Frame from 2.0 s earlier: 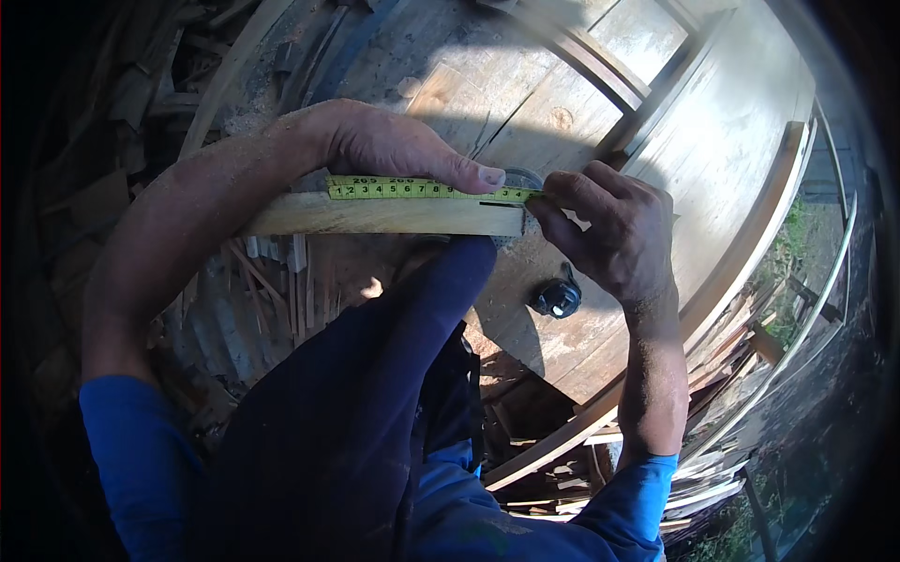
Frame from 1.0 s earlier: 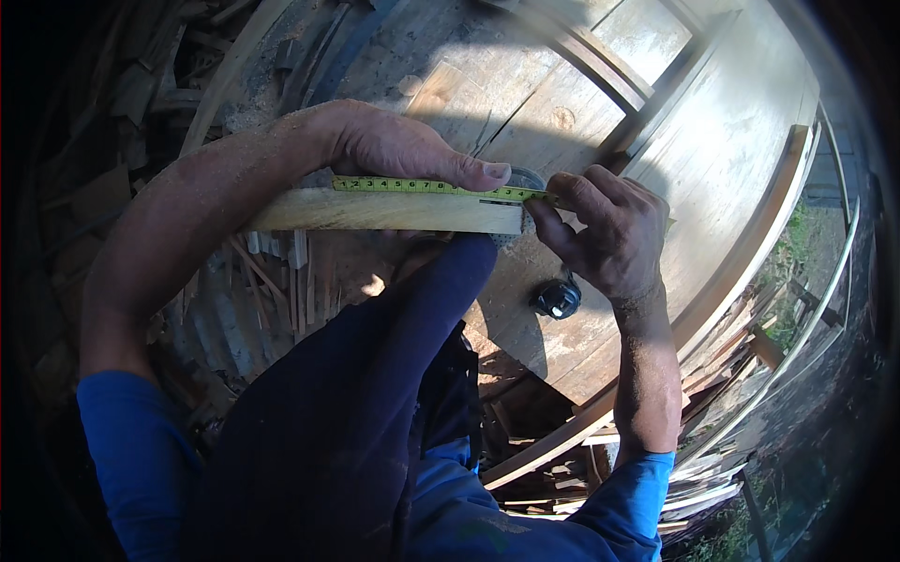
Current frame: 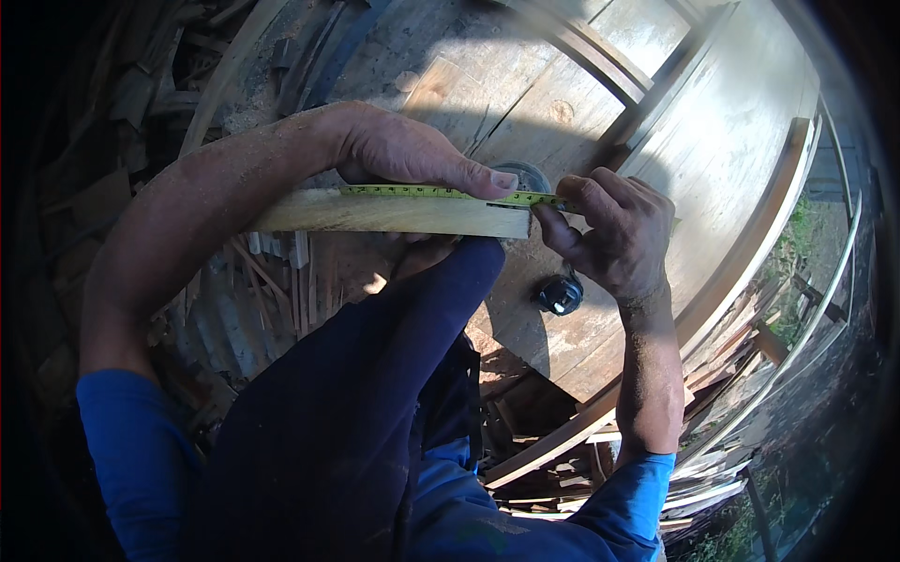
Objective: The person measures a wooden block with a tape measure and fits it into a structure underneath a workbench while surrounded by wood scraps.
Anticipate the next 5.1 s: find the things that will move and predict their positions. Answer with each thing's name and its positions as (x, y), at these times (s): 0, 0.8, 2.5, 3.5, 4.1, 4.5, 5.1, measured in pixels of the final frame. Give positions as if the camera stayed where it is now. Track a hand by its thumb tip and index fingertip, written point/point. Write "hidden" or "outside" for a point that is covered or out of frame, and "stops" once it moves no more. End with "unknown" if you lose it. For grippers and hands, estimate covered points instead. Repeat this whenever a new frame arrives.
yellow measuring tape strip: (447, 192) (452, 185) (474, 161) hidden hidden hidden hidden
long slotted wooden block: (391, 214) (391, 205) (403, 122) hidden hidden hidden hidden
metal clamp screw handle: hidden hidden hidden hidden (397, 229) (415, 233) (407, 228)
left hand: (513, 182)/(458, 228) (507, 173)/(484, 205) (433, 135)/(448, 94) (426, 235)/(431, 222) (455, 233)/(455, 214) (463, 219)/(456, 203) (462, 222)/(464, 204)
right hand: (542, 206)/(567, 200) (540, 199)/(565, 183) (595, 303)/(604, 290) (552, 410)/(567, 408) (408, 196)/(410, 182) (424, 194)/(423, 190) (411, 190)/(405, 190)

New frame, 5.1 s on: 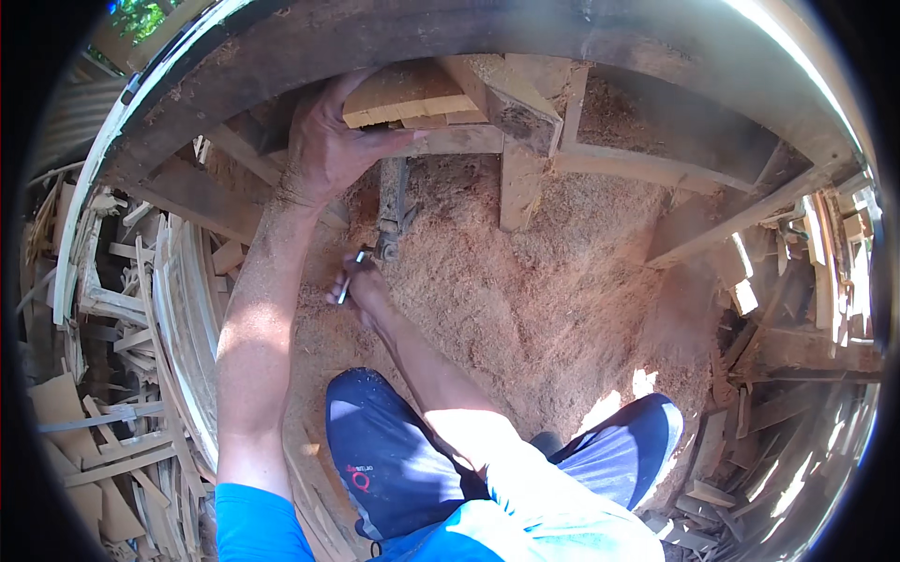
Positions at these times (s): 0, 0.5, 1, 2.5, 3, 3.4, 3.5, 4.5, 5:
metal clamp screw handle: (350, 277) (396, 274) (359, 261) (380, 287) stops
thin wooden stick: hidden hidden hidden (707, 370) (685, 350) (638, 400) (633, 423) (628, 469) (628, 469)
left hand: (415, 140)/(384, 70) (406, 147)/(374, 85) (414, 126)/(389, 57) (394, 95)/(360, 64) (379, 81)/(350, 45) (395, 68)/(362, 26) (409, 75)/(379, 36) (432, 104)/(422, 86) (515, 109)/(473, 49)
right hand: (347, 256)/(341, 264) (385, 271)/(387, 284) (340, 254)/(347, 263) (700, 390)/(702, 389) (683, 365)/(690, 352) (644, 412)/(643, 411) (649, 426)/(651, 425) (414, 147)/(444, 100) (686, 395)/(689, 389)

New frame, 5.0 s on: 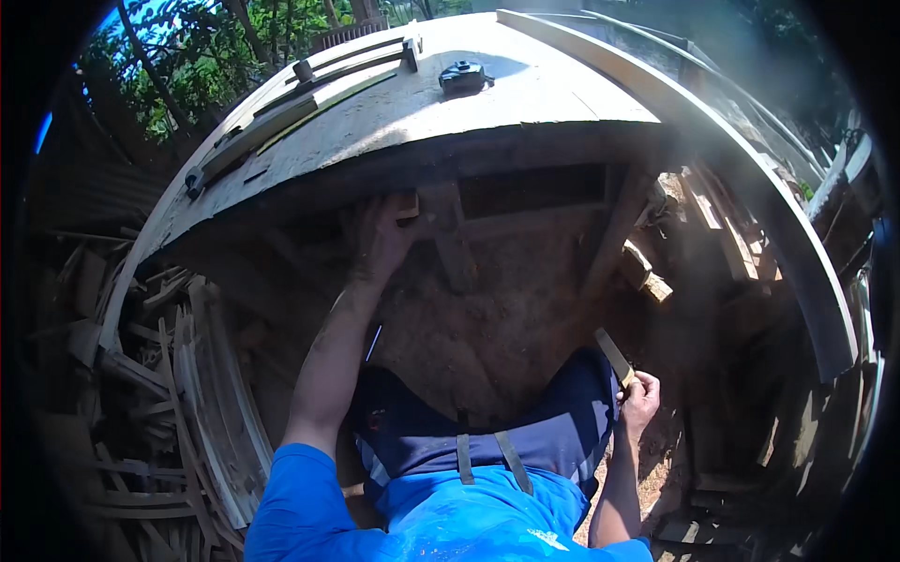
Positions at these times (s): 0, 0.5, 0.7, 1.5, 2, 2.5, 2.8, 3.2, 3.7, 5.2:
narrow wooden shim: (616, 360) (627, 429) hidden hidden hidden hidden hidden hidden hidden hidden
flat pale rectangular board: hidden hidden hidden (669, 431) (668, 450) (668, 438) (650, 426) (507, 419) (513, 59) (411, 81)
left hand: (416, 220)/(388, 192) (415, 226)/(385, 189) (379, 228)/(355, 205) (366, 223)/(345, 198) (383, 224)/(361, 200) (384, 232)/(370, 202) (388, 258)/(372, 225) (474, 383)/(498, 360) (343, 114)/(343, 121) (363, 174)/(360, 157)
right hand: (628, 382)/(629, 376) (629, 443)/(631, 441) (601, 443)/(608, 438) (657, 449)/(668, 449) (675, 459)/(656, 453) (664, 448)/(644, 432) (645, 440)/(617, 428) (518, 418)/(493, 407) (525, 47)/(541, 31) (425, 100)/(419, 79)

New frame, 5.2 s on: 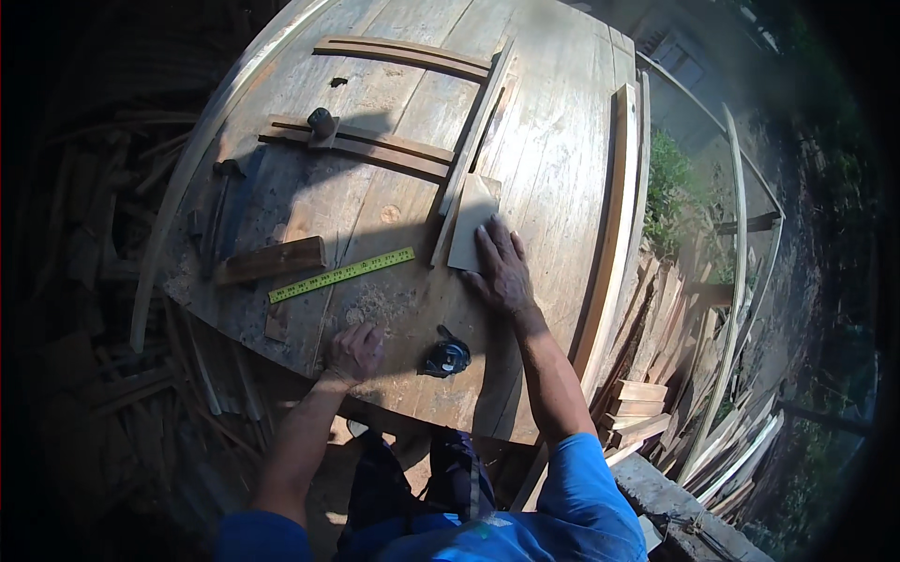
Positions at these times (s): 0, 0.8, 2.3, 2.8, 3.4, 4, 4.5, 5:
flat pale rectangular board: (474, 222) (510, 261) hidden hidden hidden hidden hidden hidden
left hand: (379, 345)/(381, 329) (397, 342)/(397, 323) (329, 520)/(328, 519) (329, 548)/(334, 543) outside outside outside outside
right hand: (467, 273)/(483, 227) (508, 304)/(524, 261) (426, 519)/(433, 500) (369, 529)/(361, 514) (343, 547)/(337, 537) outside outside outside

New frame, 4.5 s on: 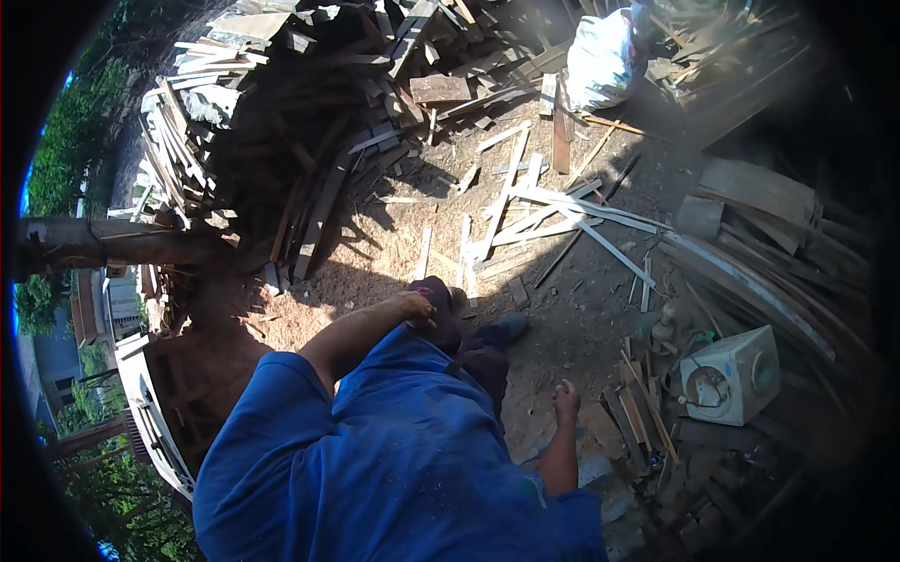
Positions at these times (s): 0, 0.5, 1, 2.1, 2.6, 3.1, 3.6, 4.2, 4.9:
long pale wooden slat: (534, 221) (534, 221) (534, 221) (534, 221) (534, 243) (551, 253) stops
weathered notched wooden board: (519, 292) (519, 292) (519, 292) (519, 292) (519, 292) (520, 292) (520, 293) (547, 257) (431, 273)
left hand: (429, 331)/(432, 318) (431, 307)/(431, 293) (416, 247)/(412, 244) (440, 264)/(439, 256) (425, 250)/(425, 242) (425, 257)/(423, 251) (425, 248)/(425, 242) (426, 246)/(425, 240) (433, 254)/(430, 248)
right hand: (557, 387)/(561, 379) (536, 330)/(540, 326) (484, 303)/(492, 298) (539, 239)/(550, 244) (528, 236)/(528, 234) (554, 205)/(557, 206) (515, 301)/(532, 298) (545, 251)/(550, 257) (445, 264)/(438, 267)

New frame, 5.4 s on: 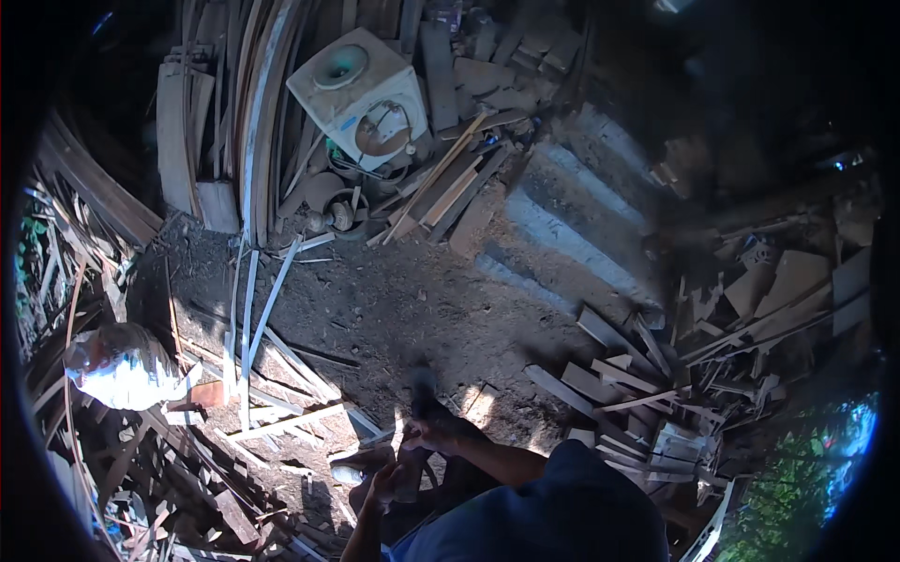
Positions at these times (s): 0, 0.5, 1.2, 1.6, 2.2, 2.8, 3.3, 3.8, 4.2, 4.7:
narrow wooden shim: hidden hidden hidden hidden hidden hidden hidden hidden (530, 549) outside
weathered notched wooden board: (408, 457) (466, 512) outside outside outside outside (654, 561) (660, 543) (664, 535) (659, 544)
left hand: (401, 469)/(406, 471) (454, 459)/(458, 445) (479, 504)/(471, 496) (586, 524)/(582, 516) (655, 539)/(655, 533) (655, 554)/(657, 549) (653, 547)/(660, 545) (667, 540)/(671, 539) (671, 530)/(674, 532) (666, 543)/(667, 540)
right hand: (401, 448)/(394, 434) (468, 461)/(469, 451) outside outside outside outside (643, 555)/(645, 557) outside (532, 543)/(526, 549) outside

